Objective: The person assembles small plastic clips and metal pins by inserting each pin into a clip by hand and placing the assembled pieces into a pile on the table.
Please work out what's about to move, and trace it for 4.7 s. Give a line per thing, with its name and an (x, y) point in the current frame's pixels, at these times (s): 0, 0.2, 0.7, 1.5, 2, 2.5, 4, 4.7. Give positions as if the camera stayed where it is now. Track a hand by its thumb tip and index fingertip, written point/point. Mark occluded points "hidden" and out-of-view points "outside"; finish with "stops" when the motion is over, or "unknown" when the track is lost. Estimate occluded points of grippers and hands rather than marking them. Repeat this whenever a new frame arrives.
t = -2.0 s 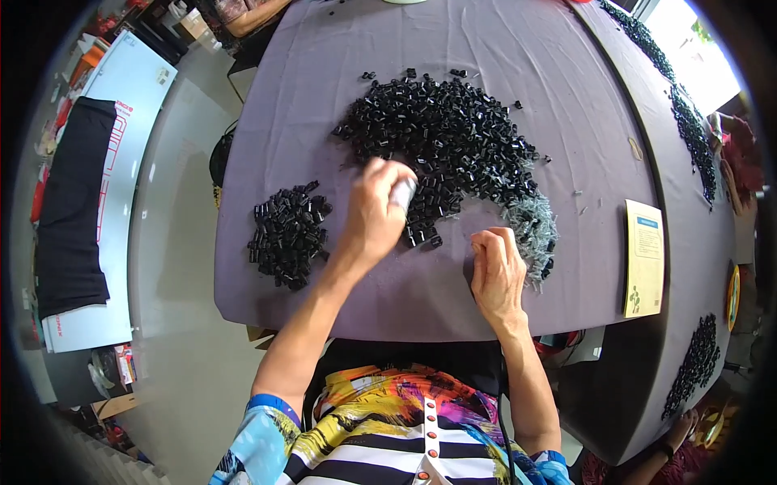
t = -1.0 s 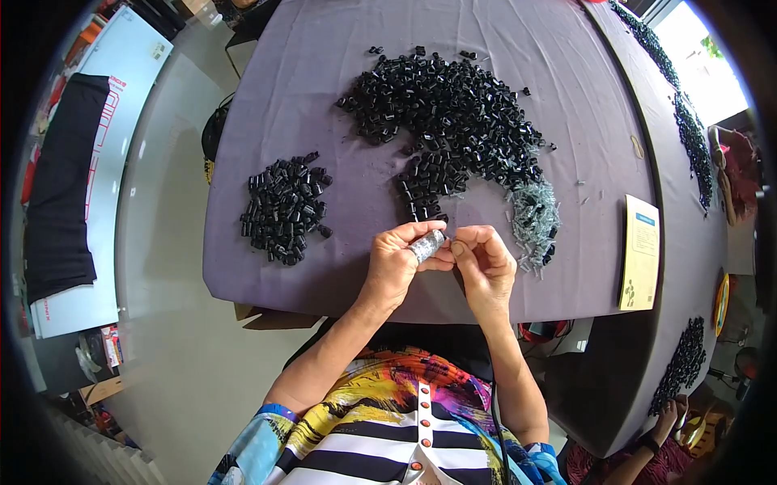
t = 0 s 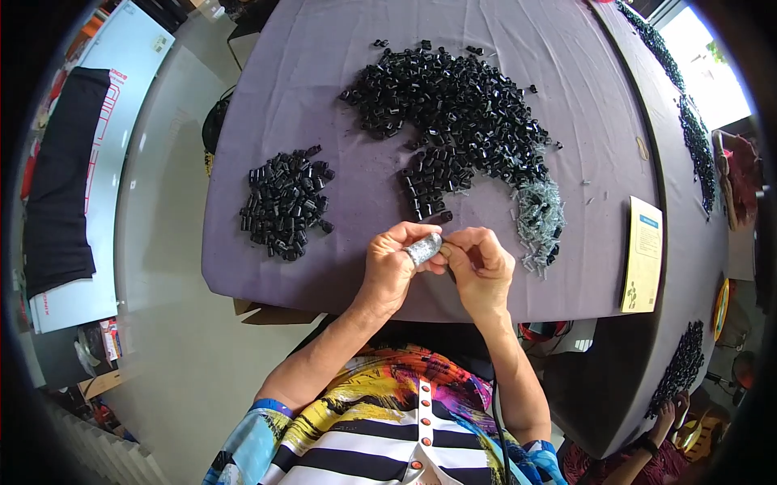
small black plastic clips: (441, 239) (421, 224) (427, 224) (436, 227) (434, 224) hidden hidden hidden
left hand: (426, 237)/(436, 229) (411, 228)/(414, 218) (416, 228)/(420, 217) (422, 237)/(434, 222) (427, 229)/(434, 222) (425, 236)/(438, 217) (444, 243)/(446, 246) (401, 242)/(399, 240)
right hand: (445, 247)/(456, 242) (446, 233)/(455, 222) (458, 221)/(460, 210) (445, 225)/(444, 218) (443, 227)/(444, 224) (442, 236)/(438, 224) (453, 251)/(456, 248) (516, 219)/(517, 213)

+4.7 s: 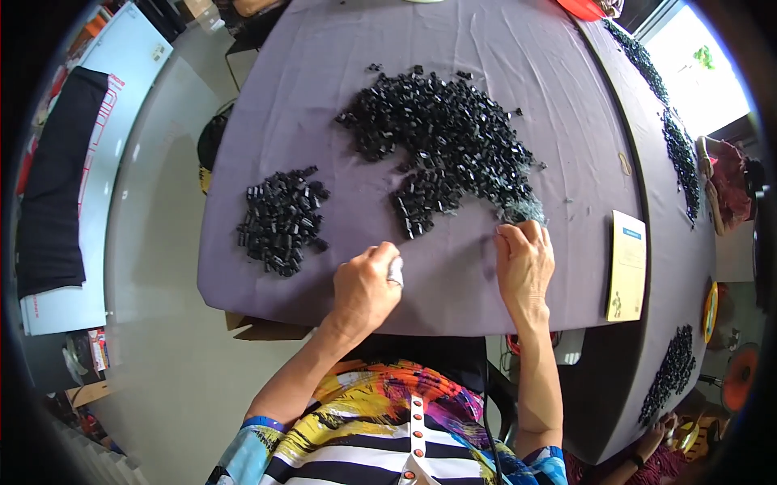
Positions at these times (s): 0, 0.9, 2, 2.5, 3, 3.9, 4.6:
left hand: (394, 260)/(393, 258) (397, 171)/(398, 162) (397, 146)/(401, 137) (368, 152)/(376, 141) (365, 165)/(368, 157) (401, 161)/(403, 152) (404, 165)/(409, 160)
right hand: (503, 237)/(504, 231) (459, 252)/(459, 247) (462, 249)/(462, 242) stops

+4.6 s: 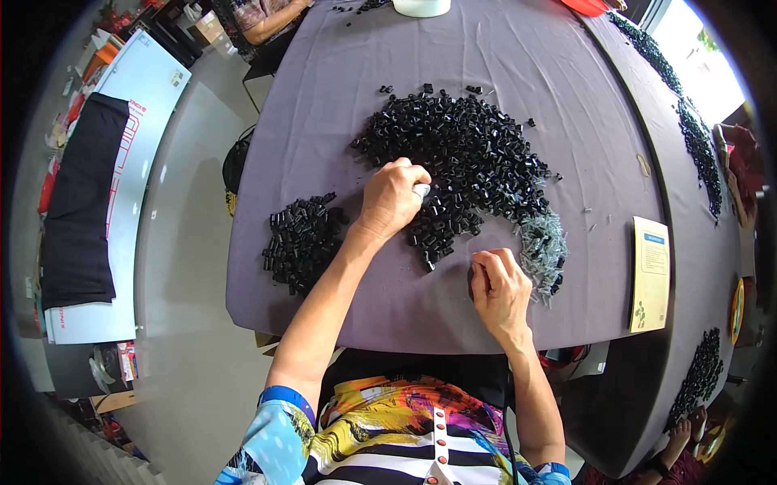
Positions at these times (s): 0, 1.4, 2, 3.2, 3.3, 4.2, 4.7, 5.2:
small black plastic clips: hidden (457, 275) (451, 287) (429, 272) (429, 273) (436, 276) hidden hidden
left hand: (421, 185)/(425, 180) (445, 275)/(453, 270) (441, 288)/(448, 279) (421, 274)/(423, 265) (422, 275)/(424, 265) (424, 280)/(431, 270) (429, 281)/(438, 271) (447, 288)/(447, 288)
right hand: (482, 266)/(480, 258) (463, 287)/(466, 280) (458, 294)/(460, 288) (449, 273)/(440, 264) (447, 274)/(439, 266) (444, 277)/(438, 271) (446, 283)/(443, 272) (460, 296)/(454, 275)

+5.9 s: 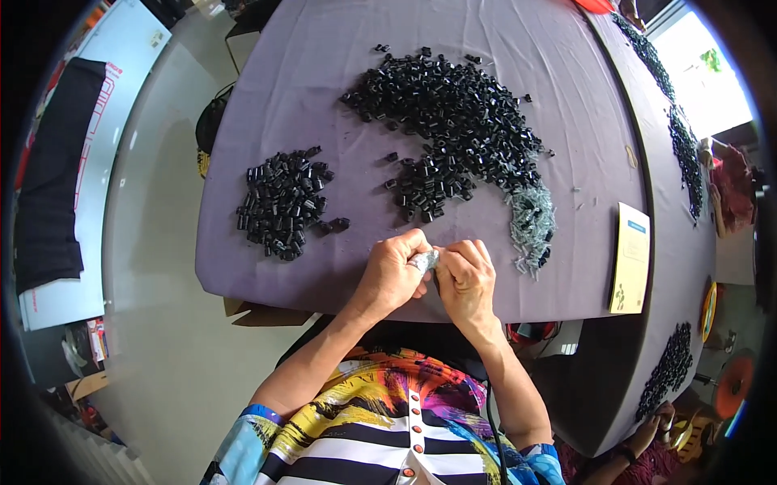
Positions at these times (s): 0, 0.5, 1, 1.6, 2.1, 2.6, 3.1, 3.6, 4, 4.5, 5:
left hand: (426, 257)/(430, 261) (429, 263)/(434, 255) (364, 233)/(360, 220) (368, 112)/(370, 101) (394, 144)/(399, 137) (395, 130)/(403, 124) (384, 127)/(396, 122) (415, 137)/(414, 131) (385, 121)/(389, 116) (397, 124)/(401, 117) (404, 131)/(406, 126)
right hand: (439, 259)/(439, 253) (498, 223)/(498, 221) (514, 203)/(518, 202) (507, 204)/(507, 202) (509, 205)/(505, 200) (504, 206)/(504, 205) (510, 206)/(507, 202) (479, 230)/(476, 220) (476, 225)/(476, 218) stops

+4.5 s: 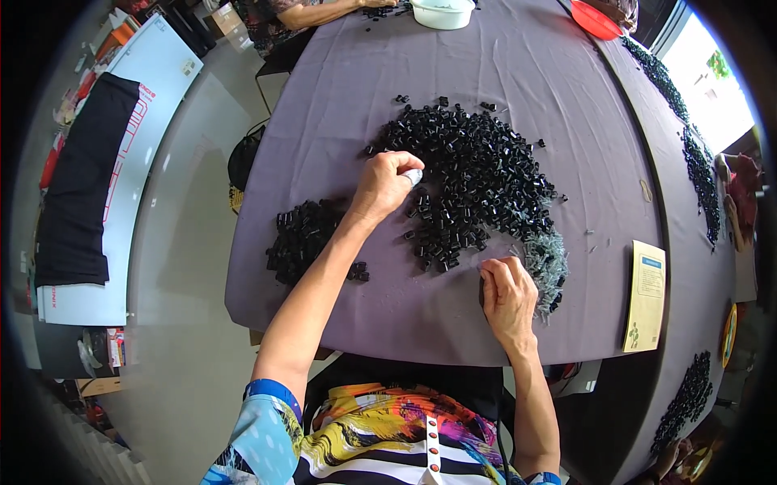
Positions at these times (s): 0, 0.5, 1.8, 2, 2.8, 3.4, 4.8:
small black plastic clips: hidden hidden (454, 240) (452, 280) (445, 295) (411, 280) (420, 284)
left hand: (416, 174)/(420, 167) (422, 180)/(425, 175) (441, 233)/(447, 232) (443, 282)/(450, 280) (431, 298)/(445, 290) (403, 287)/(411, 278) (414, 287)/(423, 277)
right hand: (488, 271)/(489, 266) (488, 271)/(489, 266) (492, 275)/(490, 267) (467, 284)/(467, 278) (454, 298)/(455, 289) (440, 278)/(428, 261) (428, 288)/(423, 277)

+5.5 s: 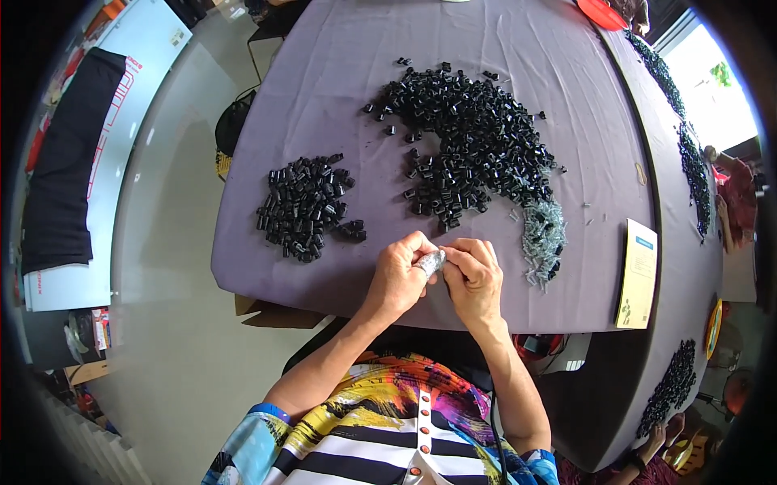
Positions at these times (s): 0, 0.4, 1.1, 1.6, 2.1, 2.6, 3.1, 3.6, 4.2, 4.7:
left hand: (433, 256)/(438, 257) (433, 256)/(438, 260) (432, 260)/(444, 251) (378, 232)/(379, 225) (389, 172)/(387, 171) (420, 134)/(417, 134) (425, 136)/(427, 128) (409, 139)/(412, 131) (425, 134)/(429, 127) (443, 238)/(450, 232)
right hand: (447, 262)/(447, 252) (446, 262)/(447, 258) (454, 264)/(454, 262) (517, 222)/(516, 219) (523, 219)/(523, 218) (493, 239)/(494, 234) (490, 240)/(491, 234) (491, 239)/(491, 232) (496, 239)/(494, 228) (469, 250)/(468, 248)

